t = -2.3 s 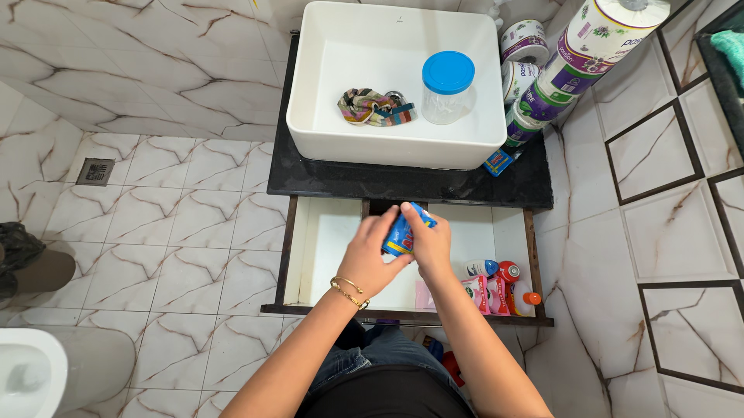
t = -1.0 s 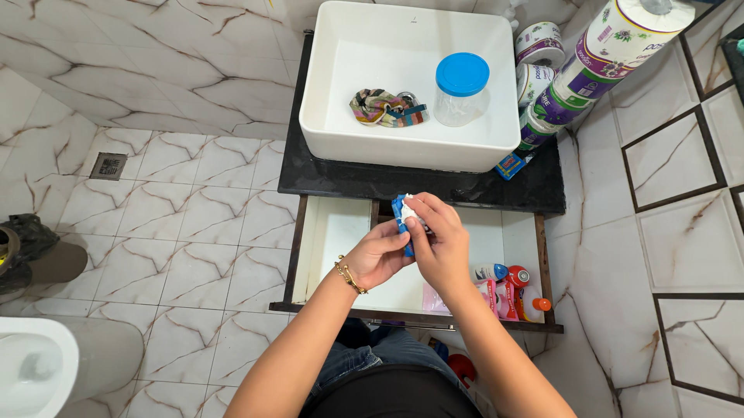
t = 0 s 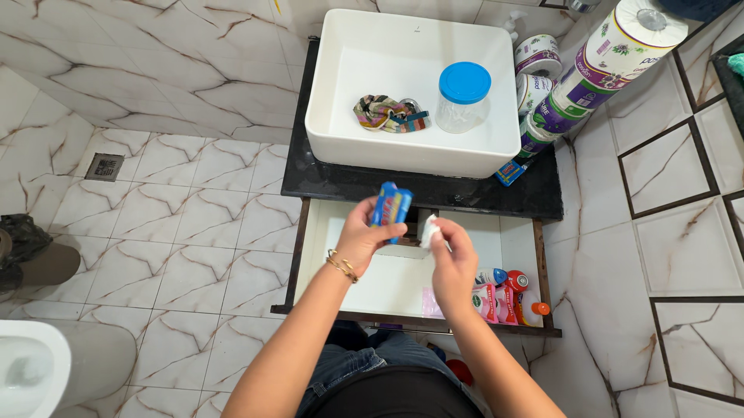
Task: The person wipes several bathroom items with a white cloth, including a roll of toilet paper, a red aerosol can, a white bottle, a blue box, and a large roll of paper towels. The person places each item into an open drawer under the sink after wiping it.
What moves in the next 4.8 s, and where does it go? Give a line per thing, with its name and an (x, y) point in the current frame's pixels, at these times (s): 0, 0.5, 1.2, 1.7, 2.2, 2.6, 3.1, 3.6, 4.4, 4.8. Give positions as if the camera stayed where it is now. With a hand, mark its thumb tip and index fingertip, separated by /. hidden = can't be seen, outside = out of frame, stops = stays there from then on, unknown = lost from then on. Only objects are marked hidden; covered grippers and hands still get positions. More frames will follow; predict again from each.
blue Alfa soap packet: (391, 209) (409, 232) (411, 277) (454, 294) (416, 297) (414, 297) (415, 309) stops
blue Alfa soap packet: (509, 172) (509, 172) (509, 172) (509, 172) (509, 172) (509, 172) (509, 172) (505, 177) (504, 202) (441, 218)
small white cloth: (430, 230) (409, 230) (442, 270) (473, 296) (428, 293) (447, 283) (476, 267) (512, 188) (502, 227) (461, 243)
left hand: (402, 223)/(393, 205) (394, 222)/(412, 215) (411, 257)/(408, 259) (395, 299)/(393, 298) (398, 302)/(391, 297) (396, 302)/(390, 296) (409, 291)/(406, 280) (433, 245)/(432, 235) (440, 249)/(431, 227) (446, 239)/(439, 214)
right hand: (432, 235)/(429, 224) (408, 245)/(403, 231) (422, 275)/(422, 270) (460, 296)/(469, 288) (423, 298)/(425, 289) (425, 298)/(431, 291) (466, 262)/(467, 259) (499, 188)/(520, 175) (527, 202)/(485, 205) (467, 210)/(447, 222)

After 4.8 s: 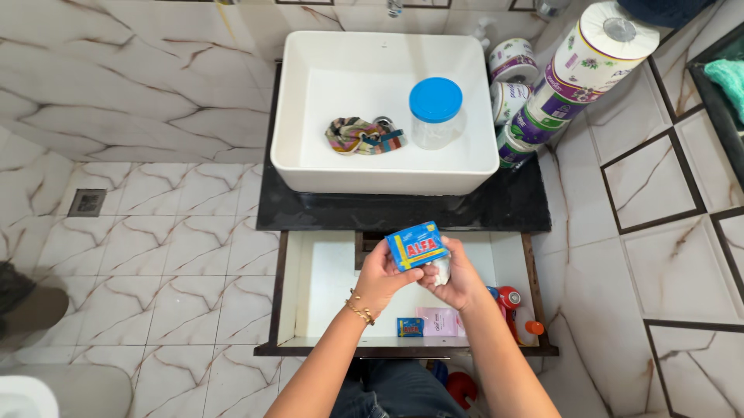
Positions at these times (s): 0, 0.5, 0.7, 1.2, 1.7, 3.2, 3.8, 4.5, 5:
blue Alfa soap packet: (416, 246) (381, 262) (368, 266) (369, 252) (370, 253) (356, 280) (347, 285) (371, 288) (417, 314)
small white cloth: (441, 271) (407, 245) (378, 243) (346, 263) (385, 244) (360, 270) (368, 278) hidden hidden
left hand: (421, 271)/(414, 242) (355, 257)/(377, 249) (351, 258)/(374, 246) (340, 254)/(362, 238) (351, 245)/(374, 232) (350, 254)/(362, 238) (331, 252)/(385, 249) (364, 255)/(392, 267) (334, 307)/(340, 310)
right hand: (444, 235)/(425, 248) (401, 251)/(416, 228) (381, 254)/(380, 245) (353, 281)/(348, 271) (388, 263)/(380, 249) (367, 284)/(360, 266) (386, 284)/(369, 269) (377, 325)/(368, 271) (422, 329)/(417, 304)

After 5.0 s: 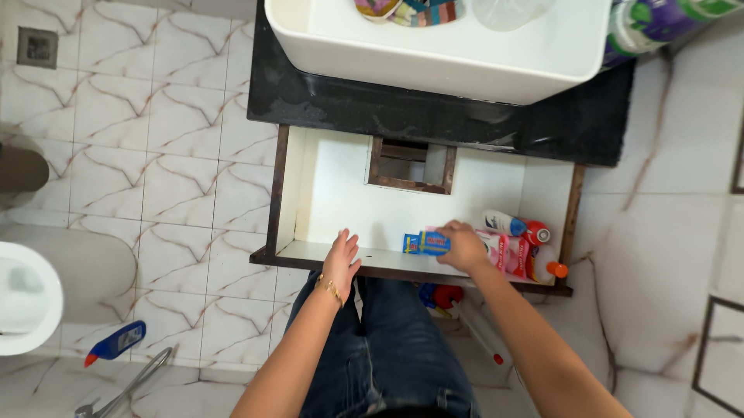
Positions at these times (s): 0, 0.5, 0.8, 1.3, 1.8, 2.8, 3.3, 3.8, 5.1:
blue Alfa soap packet: (435, 243) (420, 232) (419, 232) (419, 234) (409, 251) stops
small white cloth: hidden hidden hidden hidden (500, 203) (539, 223) (592, 249) (527, 254) (405, 349)
toilet paper roll in white and purple Passion wrapper: hidden hidden hidden hidden hidden hidden (702, 137) (391, 228) (323, 324)
left hand: (341, 233)/(346, 231) (337, 234)/(342, 235) (343, 229)/(347, 230) (344, 234)/(347, 236) (396, 196)/(402, 192) outside (548, 99)/(569, 84) (390, 211)/(404, 174) (327, 225)/(356, 204)
right hand: (439, 260)/(436, 231) (430, 244)/(423, 223) (435, 237)/(421, 221) (435, 234)/(426, 221) (509, 189)/(505, 184) outside (567, 233)/(573, 220) (536, 233)/(559, 201) (413, 364)/(390, 367)

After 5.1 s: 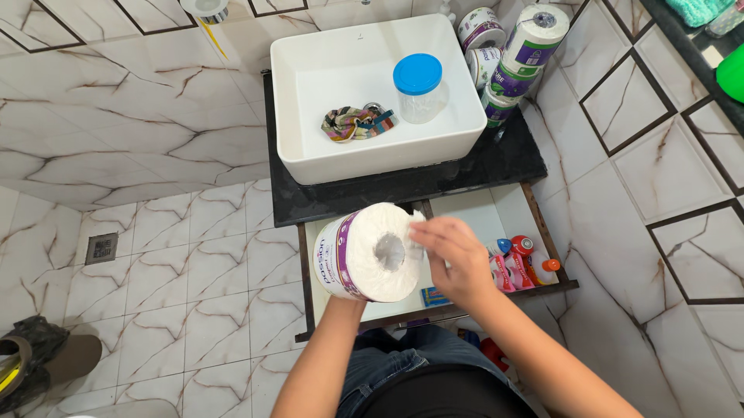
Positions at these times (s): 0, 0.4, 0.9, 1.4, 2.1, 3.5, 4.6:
small white cloth: (416, 229) (420, 233) (424, 238) (429, 243) hidden (458, 233) (398, 270)
toilet paper roll in white and purple Passion wrapper: (369, 253) (365, 238) (385, 225) (386, 225) (399, 237) (409, 235) (391, 267)
left hand: (357, 228)/(372, 216) (359, 223)/(377, 211) (357, 218)/(379, 206) (372, 231)/(403, 231) (378, 245)/(384, 223) (378, 228)/(358, 222) (332, 259)/(384, 200)
right hand: (427, 246)/(410, 236) (423, 279)/(405, 275) (421, 276)/(403, 270) (424, 251)/(427, 241) (407, 227)/(387, 215) (428, 253)/(442, 214) (409, 283)/(407, 265)

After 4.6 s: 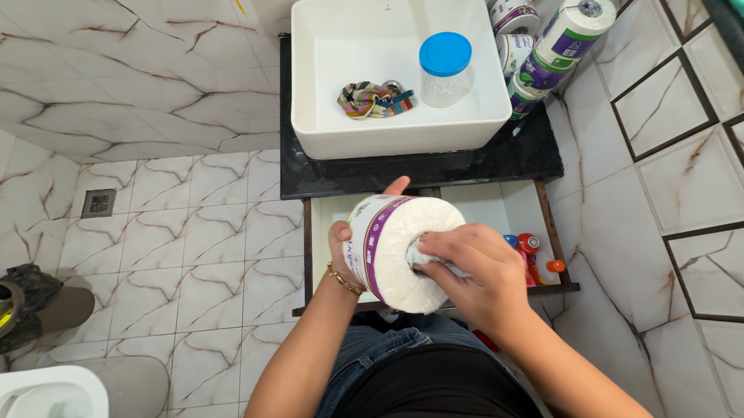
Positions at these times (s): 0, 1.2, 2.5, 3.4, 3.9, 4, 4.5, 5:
small white cloth: (418, 253) (432, 231) hidden (465, 210) (494, 197) (496, 197) (473, 198) (462, 202)
toilet paper roll in white and purple Passion wrapper: (402, 251) (403, 251) (414, 219) (411, 212) (402, 213) (407, 212) (419, 233) (422, 223)
left hand: (349, 234)/(407, 180) (355, 245)/(397, 182) (352, 229)/(376, 178) (384, 222)/(388, 192) (374, 218)/(383, 194) (382, 224)/(382, 191) (400, 247)/(405, 196) (406, 245)/(392, 212)
right hand: (429, 267)/(430, 248) (419, 235)/(420, 218) (459, 216)/(445, 198) (457, 210)/(460, 193) (487, 186)/(485, 171) (481, 187)/(483, 171) (461, 187)/(454, 169) (446, 193)/(443, 174)

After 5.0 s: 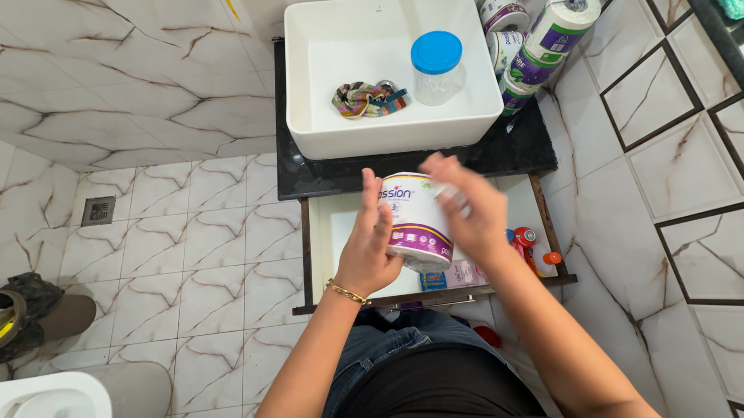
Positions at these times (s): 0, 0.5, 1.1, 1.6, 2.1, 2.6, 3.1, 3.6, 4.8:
small white cloth: (453, 199) hidden hidden (382, 266) (451, 206) (454, 201) (456, 197) (457, 194) hidden
toilet paper roll in white and purple Passion wrapper: (415, 221) (413, 210) (391, 209) (399, 210) (390, 204) (374, 206) (385, 214) (391, 215) (355, 261)
left hand: (401, 243)/(384, 210) (386, 236)/(361, 186) (386, 216)/(400, 204) (382, 194)/(422, 182) (402, 198)/(442, 187) (393, 204)/(416, 203) (413, 221)/(431, 219) (384, 227)/(415, 230) (316, 292)/(317, 282)
right hand: (437, 190)/(434, 171) (470, 185)/(462, 171) (400, 241)/(388, 235) (390, 289)/(385, 281) (430, 228)/(429, 206) (414, 185)/(400, 176) (409, 175)/(382, 185) (457, 157)/(433, 187) (360, 261)/(371, 249)

